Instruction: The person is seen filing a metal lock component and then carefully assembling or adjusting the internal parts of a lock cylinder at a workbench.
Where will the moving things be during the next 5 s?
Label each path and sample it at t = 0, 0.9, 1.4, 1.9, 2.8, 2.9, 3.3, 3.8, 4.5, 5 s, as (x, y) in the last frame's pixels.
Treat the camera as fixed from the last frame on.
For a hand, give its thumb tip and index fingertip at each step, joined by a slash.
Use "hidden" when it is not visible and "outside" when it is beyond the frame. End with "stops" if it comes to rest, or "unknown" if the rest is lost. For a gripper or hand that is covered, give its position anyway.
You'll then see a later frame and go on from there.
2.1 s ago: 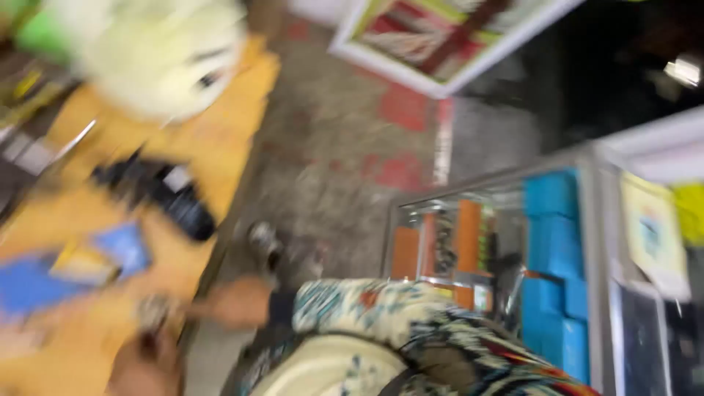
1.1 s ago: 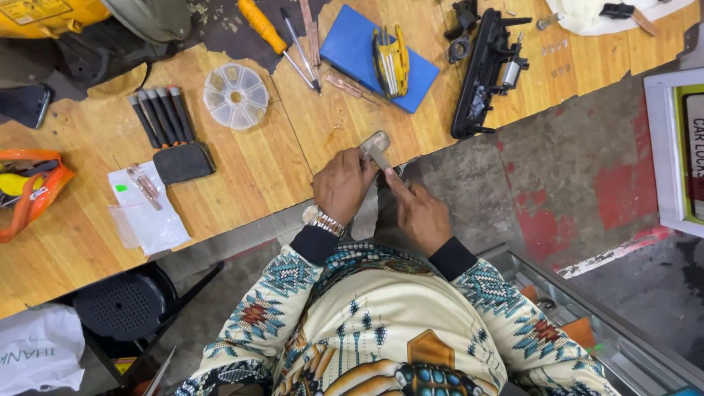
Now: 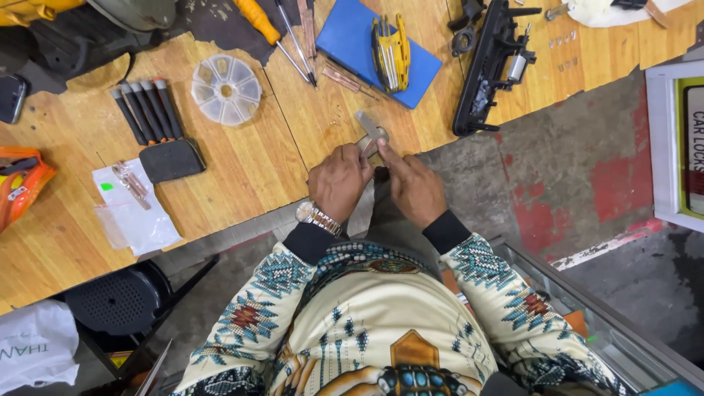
flat metal file with black handle: (376, 134) (380, 152) (378, 138) (390, 165) (373, 137) (388, 162) (387, 160) (378, 136) (378, 135) (371, 148)
left hand: (363, 157)/(354, 161) (372, 162)/(373, 152) (374, 159)/(373, 155) (373, 157)/(372, 154) (373, 153)/(372, 152) (373, 157)/(371, 155) (373, 156)/(372, 153) (374, 154)/(371, 155) (368, 157)/(364, 160) (367, 155)/(363, 162)
right hand: (394, 167)/(378, 145) (398, 182)/(381, 157) (396, 175)/(380, 148) (409, 198)/(392, 172) (394, 172)/(375, 147) (408, 194)/(390, 169) (407, 191)/(390, 167) (397, 170)/(382, 145) (400, 166)/(380, 142) (393, 180)/(374, 155)

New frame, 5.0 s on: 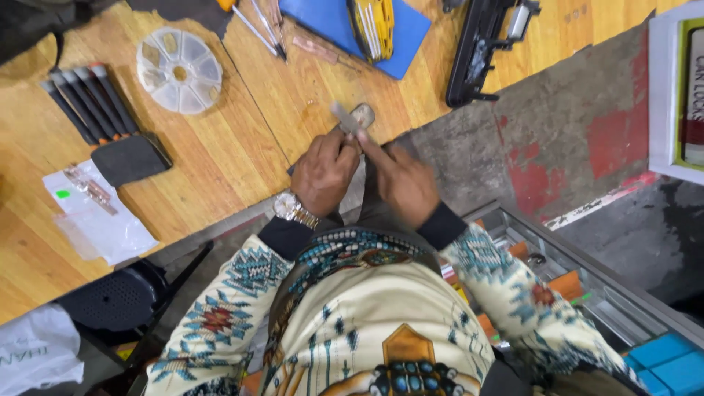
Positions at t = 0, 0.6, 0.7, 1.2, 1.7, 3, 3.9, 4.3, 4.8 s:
flat metal file with black handle: (355, 129) (350, 114) (371, 145) (352, 104) (368, 138) (358, 114) (366, 140) (347, 119) (364, 132)
right hand: (383, 163)/(360, 137) (378, 147)/(355, 124) (395, 175)/(372, 154) (378, 140)/(356, 114) (391, 172)/(369, 146) (382, 149)/(361, 121) (393, 171)/(368, 148) (377, 151)/(351, 131) (388, 166)/(366, 141)

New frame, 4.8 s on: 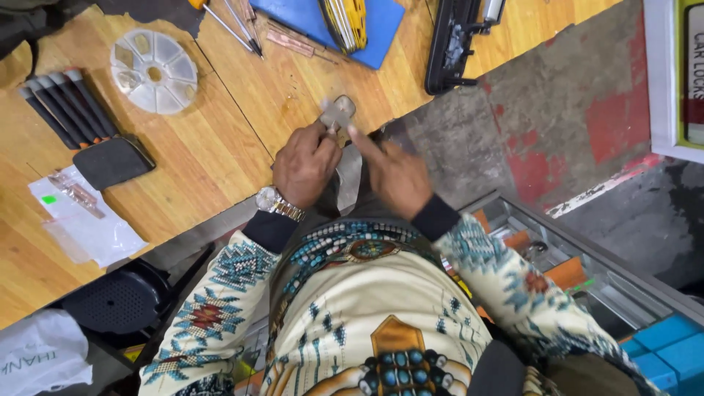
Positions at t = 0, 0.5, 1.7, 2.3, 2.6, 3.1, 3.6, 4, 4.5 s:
flat metal file with black handle: (347, 123) (354, 127) (348, 113) (345, 131) (350, 133) (340, 101) (351, 131) (351, 135) (335, 102)
left hand: (333, 136)/(327, 139) (333, 135)/(328, 140) (326, 133)/(326, 123) (330, 135)/(325, 136) (328, 134)/(321, 135) (327, 137)/(328, 128) (334, 130)/(330, 128) (333, 129)/(330, 134) (335, 132)/(331, 136)
right hand: (373, 157)/(349, 132) (382, 158)/(358, 134) (373, 146)/(351, 124) (374, 162)/(347, 139) (379, 164)/(352, 143) (368, 131)/(344, 110) (376, 163)/(354, 137) (377, 168)/(354, 142) (364, 138)/(341, 112)

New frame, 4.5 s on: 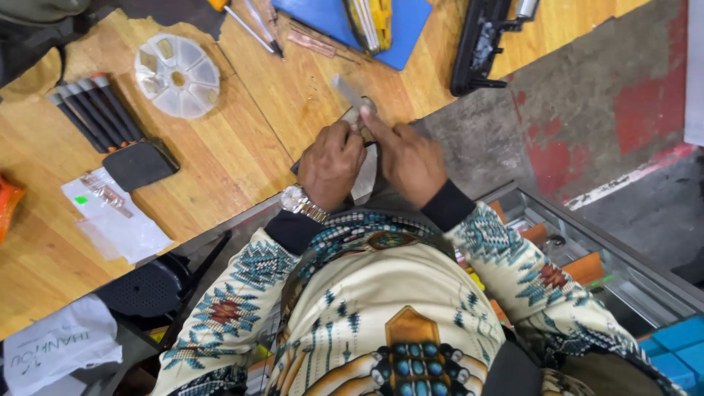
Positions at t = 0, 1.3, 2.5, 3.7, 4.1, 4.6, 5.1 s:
flat metal file with black handle: (357, 103) (377, 128) (349, 112) (349, 121) (349, 121) (363, 132) (369, 103)
right hand: (385, 139)/(363, 113) (403, 161)/(380, 137) (378, 143)/(355, 122) (377, 150)/(352, 132) (383, 150)/(356, 130) (391, 158)/(365, 140) (397, 136)/(376, 113)

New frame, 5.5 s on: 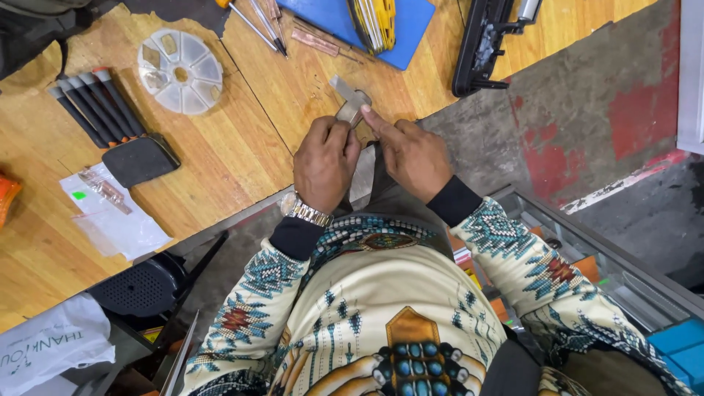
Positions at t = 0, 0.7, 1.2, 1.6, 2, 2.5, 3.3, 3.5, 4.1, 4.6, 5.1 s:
flat metal file with black handle: (359, 102) (362, 110) (364, 125) (358, 112) (363, 113) (373, 100) (366, 125) (364, 118) (356, 110) (346, 103) (368, 130)
right hand: (384, 134)/(365, 116) (382, 139)/(365, 117) (389, 154)/(367, 131) (384, 145)/(362, 116) (389, 150)/(368, 118) (395, 136)/(379, 110) (393, 157)/(368, 133) (388, 149)/(365, 125) (385, 143)/(361, 117) (376, 138)/(351, 110) (395, 167)/(373, 137)

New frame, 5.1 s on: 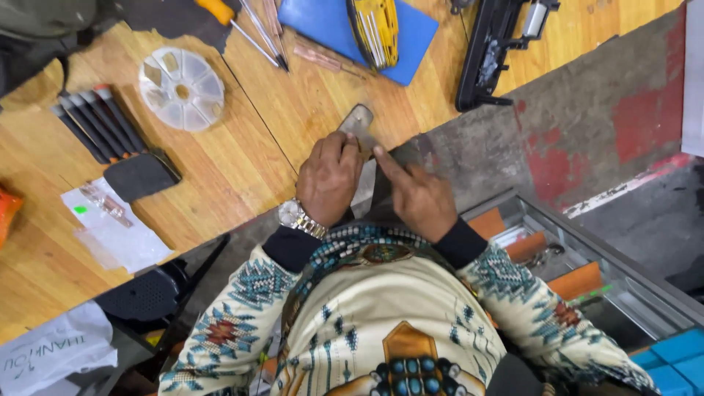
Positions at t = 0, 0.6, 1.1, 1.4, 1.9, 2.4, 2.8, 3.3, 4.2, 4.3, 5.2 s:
flat metal file with black handle: (372, 144) (370, 140) (355, 108) (357, 104) (372, 135) (366, 97) (297, 114) (330, 125) stops
thin metal key blade: hidden hidden hidden hidden hidden (354, 121) (301, 174) (405, 203) outside outside outside
left hand: (353, 143)/(351, 138) (355, 144)/(351, 140) (357, 145)/(351, 145) (356, 145)/(351, 146) (358, 145)/(353, 142) (350, 141)/(347, 143) (298, 197)/(298, 189) (392, 203)/(391, 192) outside outside outside
right hand: (399, 180)/(376, 151) (397, 175)/(373, 146) (383, 149)/(358, 121) (385, 147)/(361, 120) (398, 178)/(377, 149) (391, 143)/(375, 117) (322, 142)/(302, 125) (413, 231)/(408, 202) outside outside outside

